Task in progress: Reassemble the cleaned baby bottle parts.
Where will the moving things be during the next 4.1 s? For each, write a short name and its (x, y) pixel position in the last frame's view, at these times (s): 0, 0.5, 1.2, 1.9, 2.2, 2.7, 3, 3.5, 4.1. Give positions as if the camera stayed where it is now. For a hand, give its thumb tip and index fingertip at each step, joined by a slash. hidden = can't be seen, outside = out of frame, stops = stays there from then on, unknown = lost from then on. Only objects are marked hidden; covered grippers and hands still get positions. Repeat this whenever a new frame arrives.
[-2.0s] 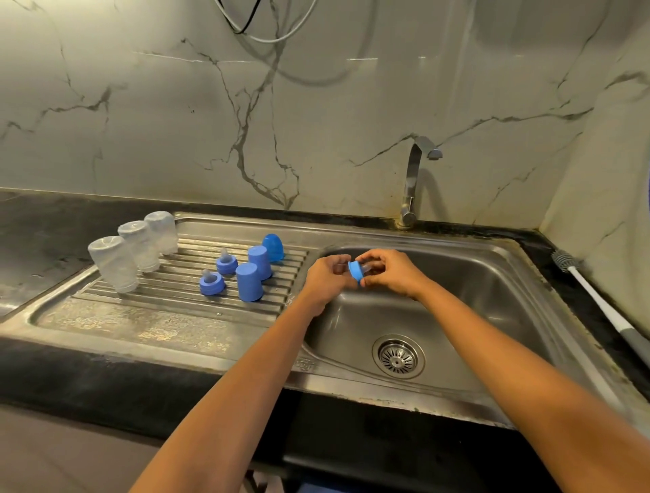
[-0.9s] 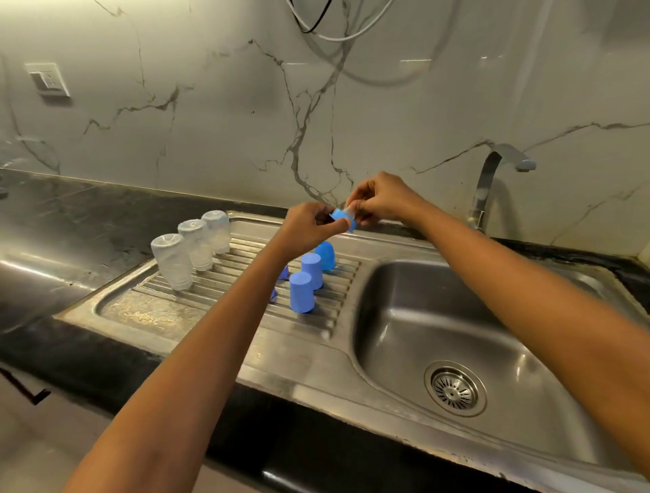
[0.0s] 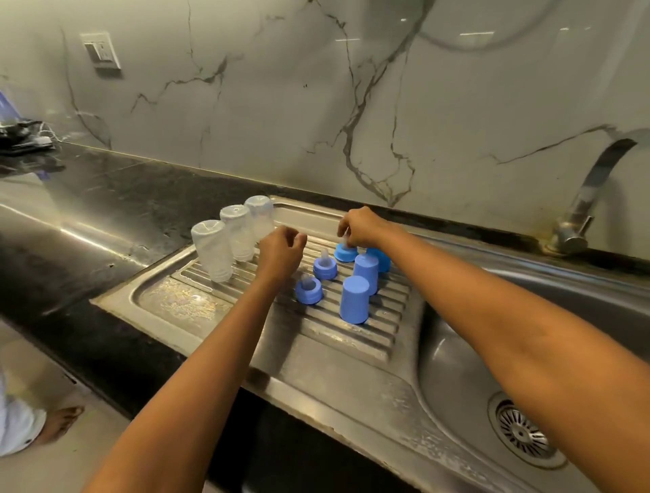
large clear baby bottle: (213, 250) (213, 250) (263, 190) (554, 346) (546, 327) (530, 324) (538, 322) (532, 321) (532, 328)
periwinkle blue nipple ring: (309, 290) (309, 292) (374, 229) (633, 435) (614, 336) (582, 320) (589, 316) (580, 317) (579, 327)
left hand: (302, 233)/(297, 235) (244, 227)/(187, 203) (281, 176)/(232, 150) (556, 333)/(509, 310) (533, 310)/(510, 310) (539, 311)/(502, 301) (546, 316)/(512, 299) (534, 322)/(507, 298) (538, 330)/(504, 298)
right hand: (346, 247)/(340, 235) (300, 280)/(290, 268) (389, 220)/(380, 216) outside (638, 342)/(620, 318) (588, 345)/(584, 299) (591, 334)/(589, 299) (576, 336)/(552, 305) (578, 329)/(545, 315)

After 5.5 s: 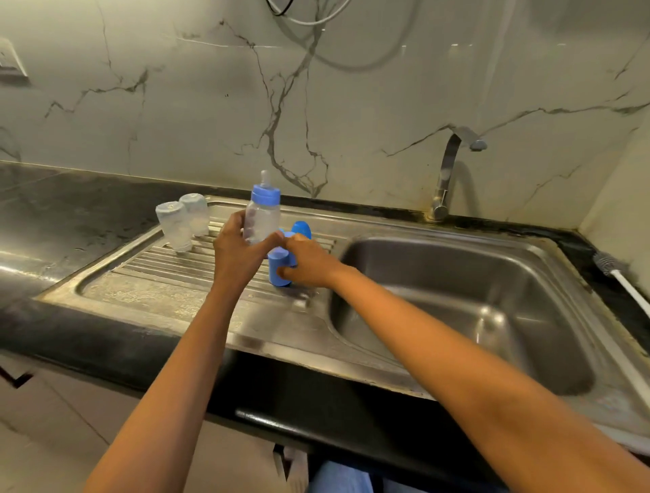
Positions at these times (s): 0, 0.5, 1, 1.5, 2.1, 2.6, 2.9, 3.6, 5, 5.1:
large clear baby bottle: (262, 222) (301, 223) (376, 253) (371, 258) (349, 248) (244, 231) (128, 222) (52, 239) (58, 243) (58, 243)
medium clear baby bottle: (175, 226) (175, 226) (175, 226) (175, 226) (175, 226) (175, 226) (175, 226) (175, 226) (170, 216) (172, 205)
periwinkle blue nipple ring: (266, 194) (306, 193) (388, 229) (386, 235) hidden hidden hidden hidden hidden hidden
periwinkle blue bottle cap: (279, 266) (350, 228) (458, 254) (409, 210) (374, 207) (240, 188) (120, 181) (31, 204) stops
left hand: (282, 233)/(259, 219) (320, 236)/(297, 219) (391, 267)/(372, 248) (386, 272)/(364, 246) (366, 260)/(342, 231) (262, 239)/(234, 223) (154, 229)/(122, 219) (81, 247)/(43, 244) (178, 218)/(166, 194) (181, 206)/(164, 181)
right hand: (281, 270)/(270, 240) (350, 217)/(351, 212) (462, 254)/(458, 238) (420, 210)/(405, 190) (380, 198)/(365, 183) (256, 204)/(286, 218) (208, 263)/(219, 264) (189, 273)/(194, 272) (246, 241)/(245, 238) (246, 235)/(246, 229)

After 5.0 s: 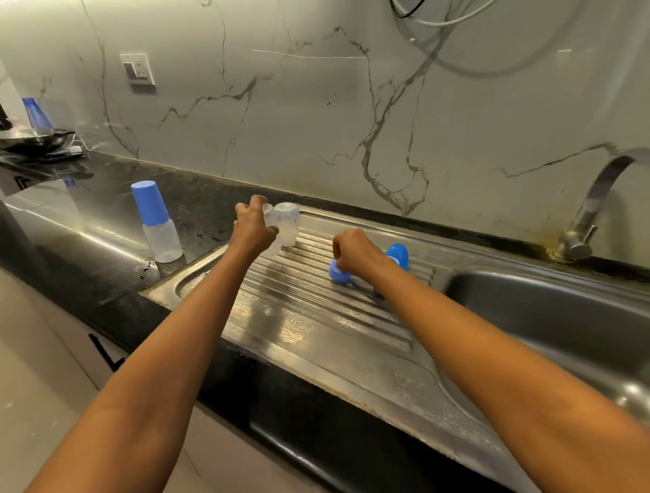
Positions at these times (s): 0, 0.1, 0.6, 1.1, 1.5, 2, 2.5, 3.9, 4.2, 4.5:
medium clear baby bottle: (268, 226) (273, 215) (450, 173) (556, 337) (563, 307) (563, 305) (547, 308) (498, 302) (458, 273) (377, 253)
periwinkle blue nipple ring: (340, 271) (341, 263) (565, 173) (631, 388) (613, 310) (609, 305) (591, 309) (540, 296) (489, 256) (375, 217)
left hand: (275, 228)/(266, 202) (281, 217)/(268, 190) (451, 160)/(415, 140) (561, 333)/(518, 300) (565, 301)/(536, 292) (572, 299)/(534, 282) (552, 309)/(521, 287) (504, 295)/(469, 282) (471, 287)/(447, 259) (395, 251)/(374, 241)
right hand: (340, 260)/(338, 257) (343, 254)/(343, 248) (595, 173)/(604, 163) outside/(648, 375) (638, 326)/(627, 295) (620, 319)/(605, 293) (596, 313)/(575, 294) (542, 306)/(531, 282) (492, 260)/(484, 245) (423, 267)/(421, 232)

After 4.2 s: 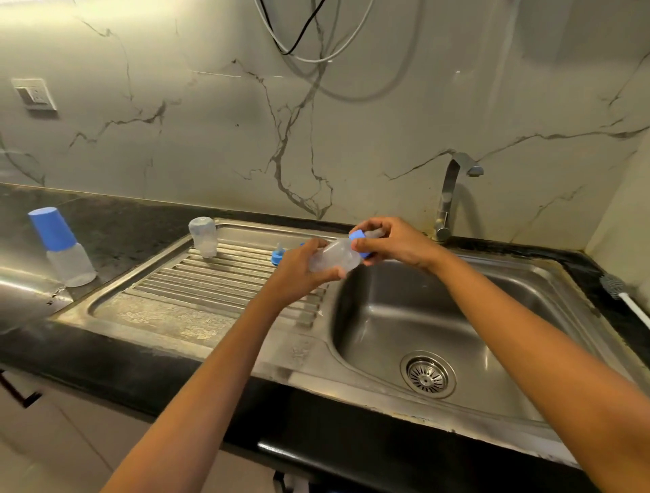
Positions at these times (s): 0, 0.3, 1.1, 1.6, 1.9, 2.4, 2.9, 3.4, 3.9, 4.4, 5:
medium clear baby bottle: (333, 258) (273, 251) (339, 271) (348, 273) (326, 271) (301, 263) (204, 231) (133, 225) (124, 239) stops
small clear baby bottle: (204, 237) (204, 237) (204, 237) (204, 237) (204, 237) (204, 237) (204, 237) (204, 237) (204, 237) (208, 227) (258, 192)
bright blue nipple ring: (278, 256) (278, 256) (278, 256) (278, 256) (278, 256) (278, 256) (278, 256) (278, 256) (278, 257) (278, 257) (316, 222)
periwinkle blue nipple ring: (359, 243) (271, 221) (343, 238) (359, 242) (337, 246) hidden hidden hidden hidden hidden hidden
periwinkle blue bottle cap: (294, 271) (294, 271) (424, 239) (393, 206) (345, 226) (328, 237) (203, 198) (123, 198) (111, 207) stops
left hand: (344, 268)/(329, 249) (287, 247)/(273, 242) (351, 270)/(339, 260) (360, 273)/(349, 258) (339, 273)/(325, 245) (319, 273)/(293, 237) (218, 237)/(193, 219) (143, 230)/(119, 224) (139, 232)/(93, 245) (228, 229)/(198, 212) (267, 190)/(244, 173)
right hand: (353, 244)/(351, 234) (313, 258)/(313, 231) (423, 244)/(411, 245) (405, 203)/(400, 183) (355, 220)/(340, 202) (322, 220)/(341, 227) (261, 274)/(270, 286) (236, 268)/(242, 276) (253, 253)/(257, 258) (276, 254)/(273, 247) (324, 213)/(320, 210)

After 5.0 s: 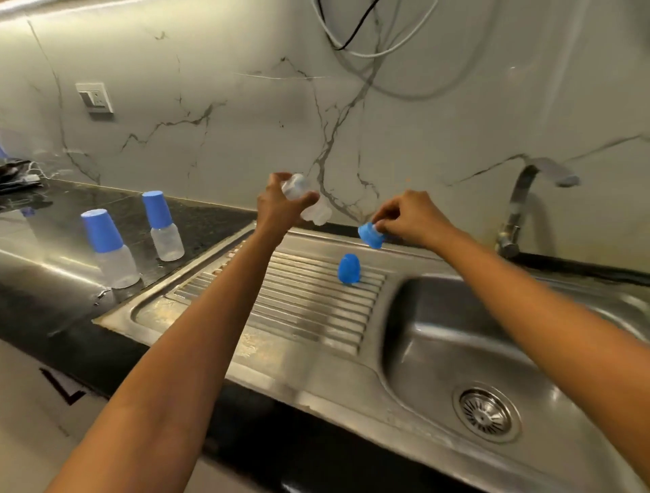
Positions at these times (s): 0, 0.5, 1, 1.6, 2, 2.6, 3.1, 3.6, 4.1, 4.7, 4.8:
small clear baby bottle: (307, 199) (455, 328) (466, 306) (462, 304) (464, 307) (444, 305) (368, 278) (325, 272) (395, 294) (431, 308) (428, 306)
bright blue nipple ring: (371, 235) (594, 409) (502, 307) (495, 305) (497, 312) (476, 307) (385, 261) (332, 251) (400, 261) (437, 272) (434, 271)
bright blue domed cap: (349, 268) (349, 268) (349, 268) (349, 268) (349, 268) (349, 268) (349, 268) (350, 269) (489, 235) (482, 237) (466, 251)
left hand: (316, 196)/(291, 178) (467, 330)/(436, 299) (469, 295)/(447, 288) (476, 294)/(441, 282) (476, 303)/(446, 281) (456, 307)/(425, 277) (384, 294)/(363, 268) (340, 275)/(328, 270) (411, 290)/(399, 281) (450, 305)/(437, 293) (446, 304)/(434, 291)
right hand: (378, 225)/(373, 221) (578, 394)/(567, 390) (518, 314)/(506, 293) (498, 307)/(492, 298) (498, 296)/(481, 313) (472, 287)/(465, 313) (410, 248)/(413, 274) (352, 276)/(341, 252) (496, 231)/(480, 237) (489, 244)/(484, 222) (475, 257)/(462, 231)

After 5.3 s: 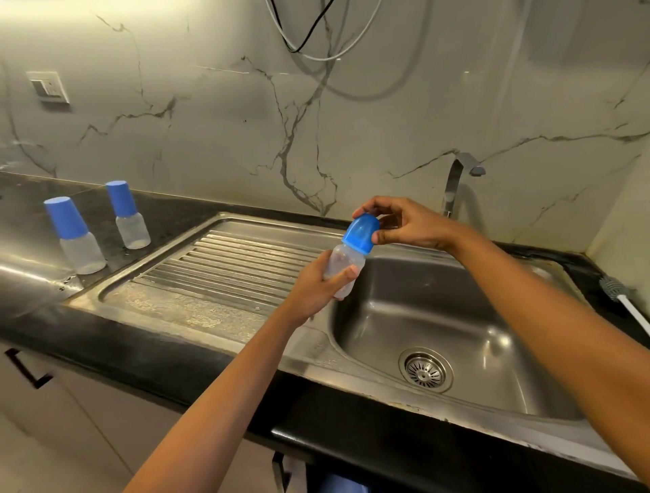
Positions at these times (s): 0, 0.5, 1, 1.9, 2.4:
small clear baby bottle: (344, 268) (305, 261) (239, 236) (169, 214) (167, 214)
bright blue nipple ring: (354, 247) (315, 245) hidden hidden hidden
bright blue domed cap: (362, 232) (320, 232) (254, 213) (165, 191) (161, 193)
left hand: (358, 265)/(350, 256) (320, 266)/(304, 257) (253, 240)/(234, 225) (175, 214)/(161, 217) (195, 220)/(158, 223)
right hand: (369, 237)/(355, 217) (307, 230)/(317, 230) (276, 217)/(292, 247) (260, 239)/(268, 245) (271, 240)/(281, 247)

